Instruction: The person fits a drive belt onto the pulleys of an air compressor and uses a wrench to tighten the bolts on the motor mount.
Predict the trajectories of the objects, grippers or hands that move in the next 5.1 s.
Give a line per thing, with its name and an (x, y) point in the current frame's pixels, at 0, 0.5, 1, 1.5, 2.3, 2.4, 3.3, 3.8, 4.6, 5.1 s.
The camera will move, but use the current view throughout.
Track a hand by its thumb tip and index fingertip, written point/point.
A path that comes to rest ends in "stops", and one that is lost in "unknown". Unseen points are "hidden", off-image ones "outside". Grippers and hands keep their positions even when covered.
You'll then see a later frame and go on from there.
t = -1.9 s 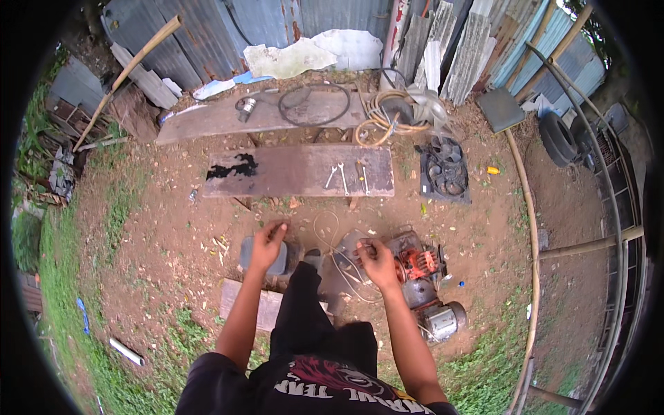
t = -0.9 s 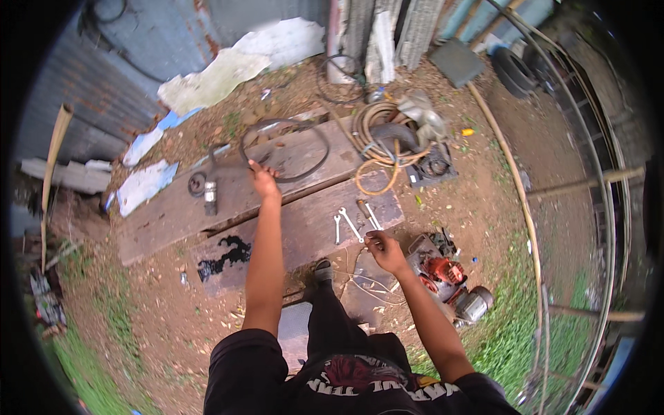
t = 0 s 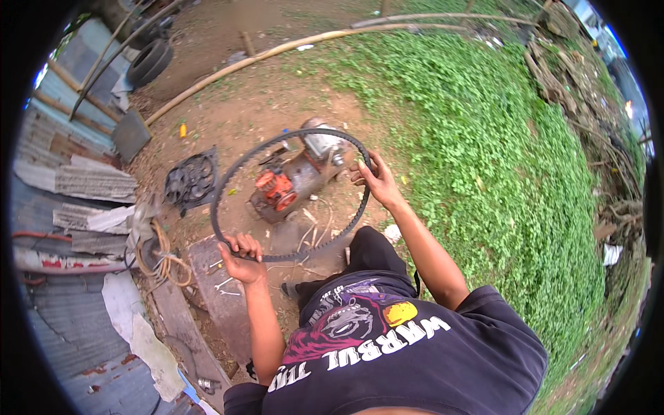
black toothed drive belt: (293, 195) (360, 176) (339, 163) (345, 160) (367, 163) (370, 160) (434, 90) (402, 112) (312, 184) (305, 195)
white power cord: (316, 223) (316, 223) (316, 223) (310, 229) (377, 159) (383, 155) (408, 110) (348, 203) stops
left hand: (215, 246)/(237, 250) (293, 233)/(288, 229) (320, 218)/(311, 206) (333, 194)/(315, 187) (385, 153)/(392, 155) (387, 144)/(393, 145) (358, 101)/(359, 104) (371, 178)/(365, 174) (289, 218)/(286, 212) (265, 216)/(261, 213)
right hand: (360, 164)/(361, 153) (408, 166)/(409, 162) (386, 178)/(389, 173) (371, 186)/(376, 184) (391, 207)/(386, 200) (392, 203)/(387, 195) (441, 106)/(444, 102) (437, 110)/(440, 109) (353, 173)/(351, 169) (333, 174)/(330, 168)

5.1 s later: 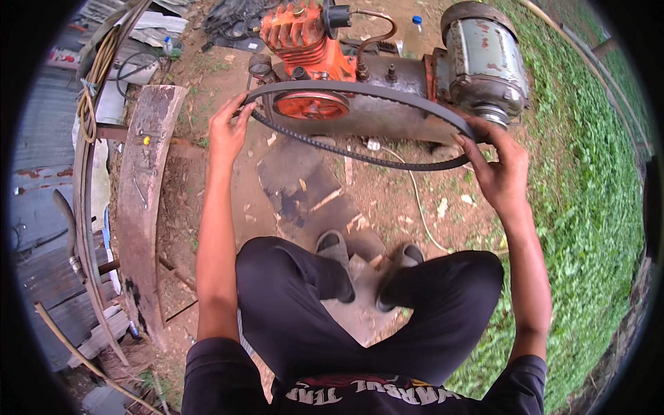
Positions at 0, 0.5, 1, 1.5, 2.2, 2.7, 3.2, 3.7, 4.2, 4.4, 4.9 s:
black toothed drive belt: (361, 124) (374, 106) (389, 117) (386, 120) (390, 111) (394, 114) (396, 113) (403, 112) (406, 115) (407, 116) (399, 113)
grey electric motor: (483, 62) (483, 62) (483, 62) (483, 62) (482, 52) (486, 55) (486, 52) (488, 54) (503, 78) stops
left hand: (252, 106)/(249, 94) (268, 98)/(270, 84) (428, 86)/(442, 67) (451, 100)/(462, 85) (464, 103)/(460, 83) (472, 99)/(469, 82) (478, 115)/(472, 93) (487, 114)/(482, 95) (488, 110)/(489, 96) (488, 115)/(490, 101) (490, 111)/(486, 103)
right hand: (465, 139)/(472, 120) (473, 109)/(477, 89) (488, 114)/(493, 97) (500, 116)/(524, 100) (520, 82)/(518, 72) (513, 80)/(513, 73) (517, 82)/(513, 71) (518, 87)/(513, 75) (487, 131)/(506, 109) (486, 136)/(501, 118) (493, 127)/(497, 123)

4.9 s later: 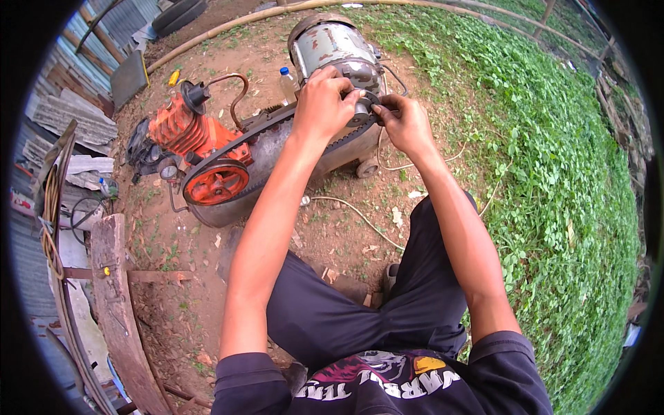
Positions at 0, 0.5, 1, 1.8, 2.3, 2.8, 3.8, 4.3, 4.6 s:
grey electric motor: (334, 55) (334, 55) (334, 55) (334, 55) (334, 55) (335, 59) (343, 71) (333, 65) (333, 65)
white power cord: (373, 226) (373, 226) (373, 226) (373, 226) (373, 226) (373, 226) (373, 226) (373, 226) (385, 156)
left hand: (358, 93)/(352, 90) (356, 125)/(342, 131) (357, 124)/(337, 122) (354, 124)/(337, 125) (290, 56)/(298, 70) (320, 49)/(308, 70) (346, 49)/(321, 59) (288, 34)/(263, 52) (345, 78)/(326, 100)
right hand: (376, 107)/(380, 102) (370, 117)/(374, 103) (369, 121)/(372, 109) (370, 126)/(370, 122) (387, 59)/(401, 66) (354, 60)/(371, 53) (372, 47)/(369, 43) (394, 61)/(384, 68) (373, 85)/(376, 84)

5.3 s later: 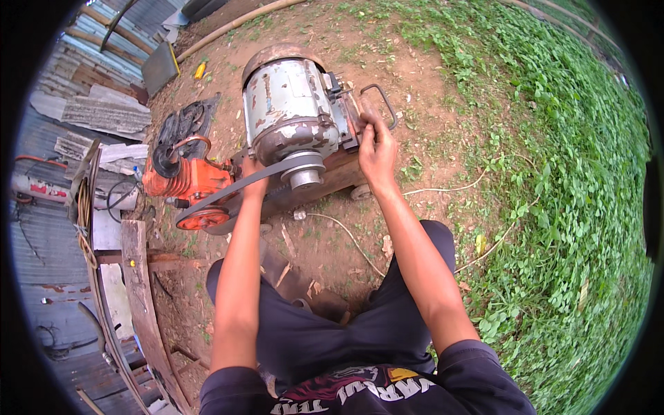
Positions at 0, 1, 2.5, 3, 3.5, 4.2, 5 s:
grey electric motor: (292, 110) (295, 119) (325, 99) (313, 107) (318, 105) (305, 113) (295, 108)
left hand: (265, 149)/(263, 143) (236, 130)/(260, 113) (236, 141)/(267, 124) (248, 137)/(277, 117) (253, 134)/(276, 117) (261, 138)/(293, 131) (276, 125)/(288, 129)
right hand: (369, 128)/(364, 120) (373, 101)/(350, 107) (371, 98)/(371, 94) (385, 87)/(365, 88) (388, 87)/(366, 87) (376, 91)/(366, 88) (386, 99)/(374, 105)

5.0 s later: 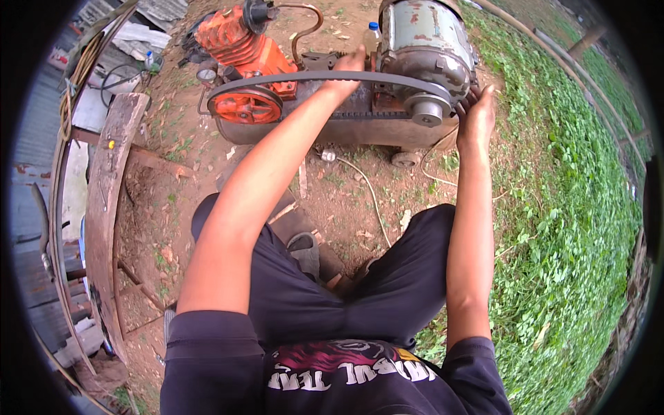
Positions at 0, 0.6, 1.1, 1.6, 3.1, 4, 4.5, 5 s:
long silver wrench: (103, 171) (103, 171) (103, 171) hidden (130, 122) (263, 29) (292, 60) (287, 55)
left hand: (365, 51)/(362, 63) (370, 63)/(367, 75) (382, 68)/(381, 82) (291, 121)/(286, 115) (75, 143)/(76, 134) (327, 119)/(311, 96) (334, 128)/(316, 91) (328, 130)/(311, 92)
right hand: (486, 88)/(464, 86) (381, 193)/(396, 193) (416, 208)/(426, 204) (300, 195)/(307, 180) (259, 184)/(254, 144) (270, 36)/(291, 53) (299, 70)/(312, 83) (292, 72)/(309, 82)

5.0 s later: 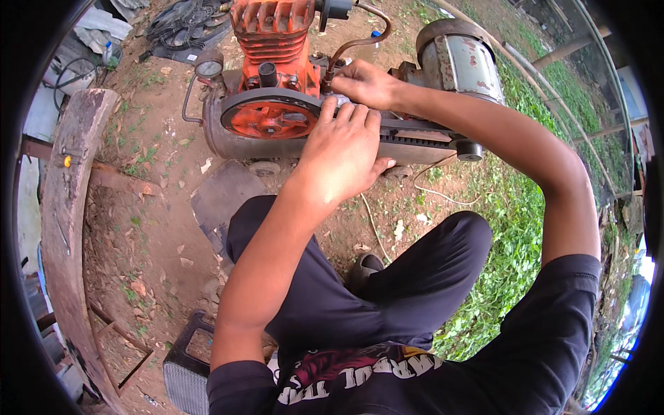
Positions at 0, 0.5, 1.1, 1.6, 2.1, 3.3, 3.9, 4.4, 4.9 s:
long silver wrench: (345, 62) (574, 135) (423, 189) (385, 142) (401, 139) (533, 159) (528, 111) stops
left hand: (387, 156)/(370, 111) (400, 140)/(397, 114) (390, 204)/(384, 173) (386, 162)/(374, 138) (394, 176)/(386, 151) (386, 54)/(391, 56) (383, 48)/(396, 50) (396, 54)/(412, 59) (398, 60)/(402, 66)
right hand: (335, 81)/(348, 93) (537, 132)/(519, 134) (443, 193)/(444, 203) (384, 167)/(375, 180) (409, 156)/(400, 166) (521, 181)/(510, 185) (515, 120)/(499, 111) (516, 113)/(502, 105) (517, 112)/(501, 104)

